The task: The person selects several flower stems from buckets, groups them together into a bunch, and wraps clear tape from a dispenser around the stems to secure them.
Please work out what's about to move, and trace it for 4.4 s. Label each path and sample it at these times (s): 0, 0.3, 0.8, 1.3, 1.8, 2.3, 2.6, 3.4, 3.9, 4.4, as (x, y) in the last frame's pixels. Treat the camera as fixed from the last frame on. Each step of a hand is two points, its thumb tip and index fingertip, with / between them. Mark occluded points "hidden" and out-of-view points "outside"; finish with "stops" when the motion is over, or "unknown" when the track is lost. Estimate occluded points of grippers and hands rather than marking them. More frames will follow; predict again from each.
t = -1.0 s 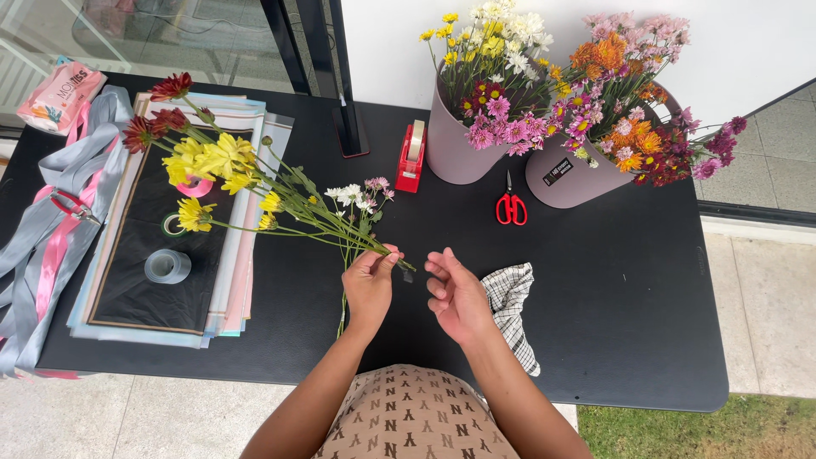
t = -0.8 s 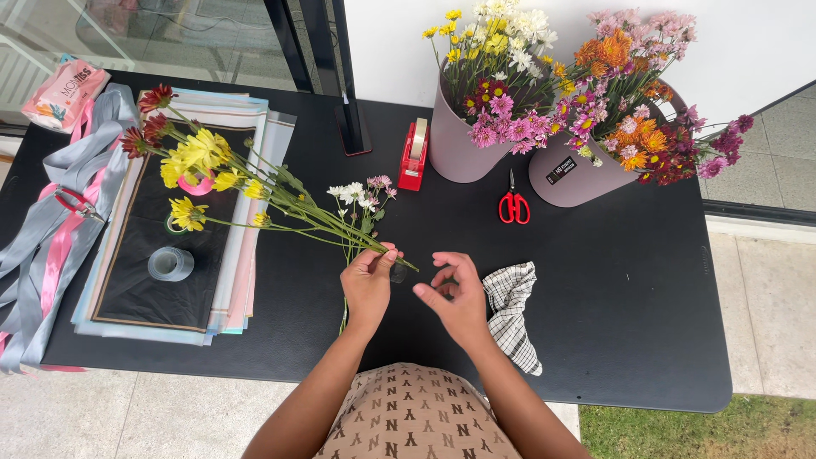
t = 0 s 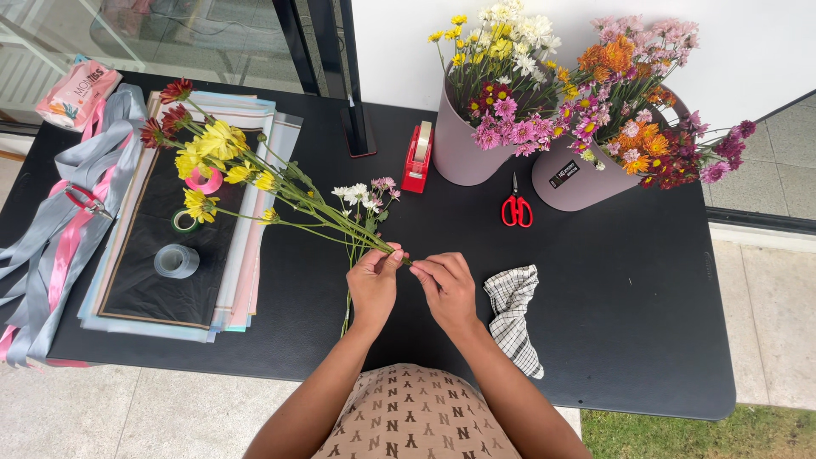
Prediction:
bunch of yellow and red flowers: (275, 187) (287, 185) (317, 179) (335, 189) (337, 189) (299, 196) (285, 201) (277, 201) (267, 202) (269, 205)
left hand: (399, 253)/(401, 247) (400, 257)/(401, 253) (414, 271)/(415, 268) (414, 281)/(419, 276) (423, 278)/(425, 274) (410, 251)/(411, 245) (406, 254)/(406, 249) (400, 252)/(400, 248) (392, 254)/(390, 250) (388, 255)/(388, 251)
right hand: (414, 266)/(414, 264) (416, 259)/(416, 257) (415, 273)/(414, 274) (409, 289)/(403, 296) (414, 290)/(406, 298) (414, 285)/(407, 273) (410, 278)/(402, 277) (407, 272)/(399, 272) (414, 272)/(406, 270) (392, 270)/(400, 260)

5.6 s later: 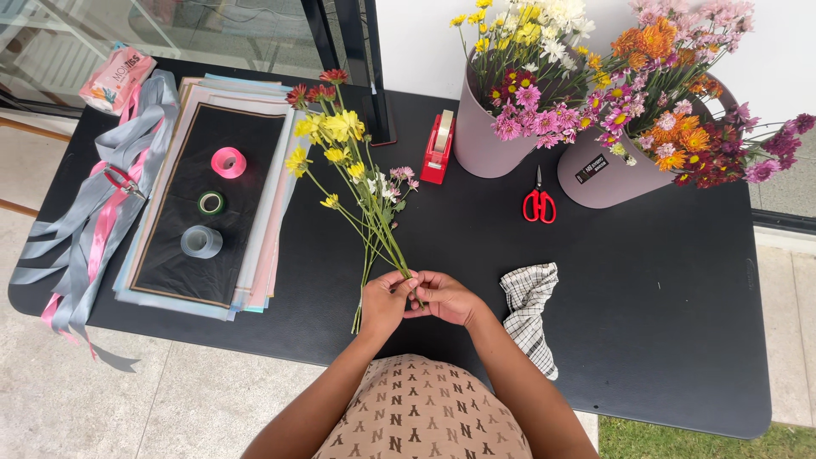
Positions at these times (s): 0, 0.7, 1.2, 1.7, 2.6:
bunch of yellow and red flowers: (354, 182) (347, 195) (374, 199) (363, 209) (353, 219)
left hand: (419, 282)/(422, 276) (403, 293)/(405, 289) (403, 298)/(402, 294) (378, 296)/(380, 292) (346, 296)/(345, 295)
right hand: (415, 289)/(413, 288) (397, 308)/(400, 305) (397, 312)/(402, 313) (368, 304)/(370, 313) (383, 320)/(389, 317)

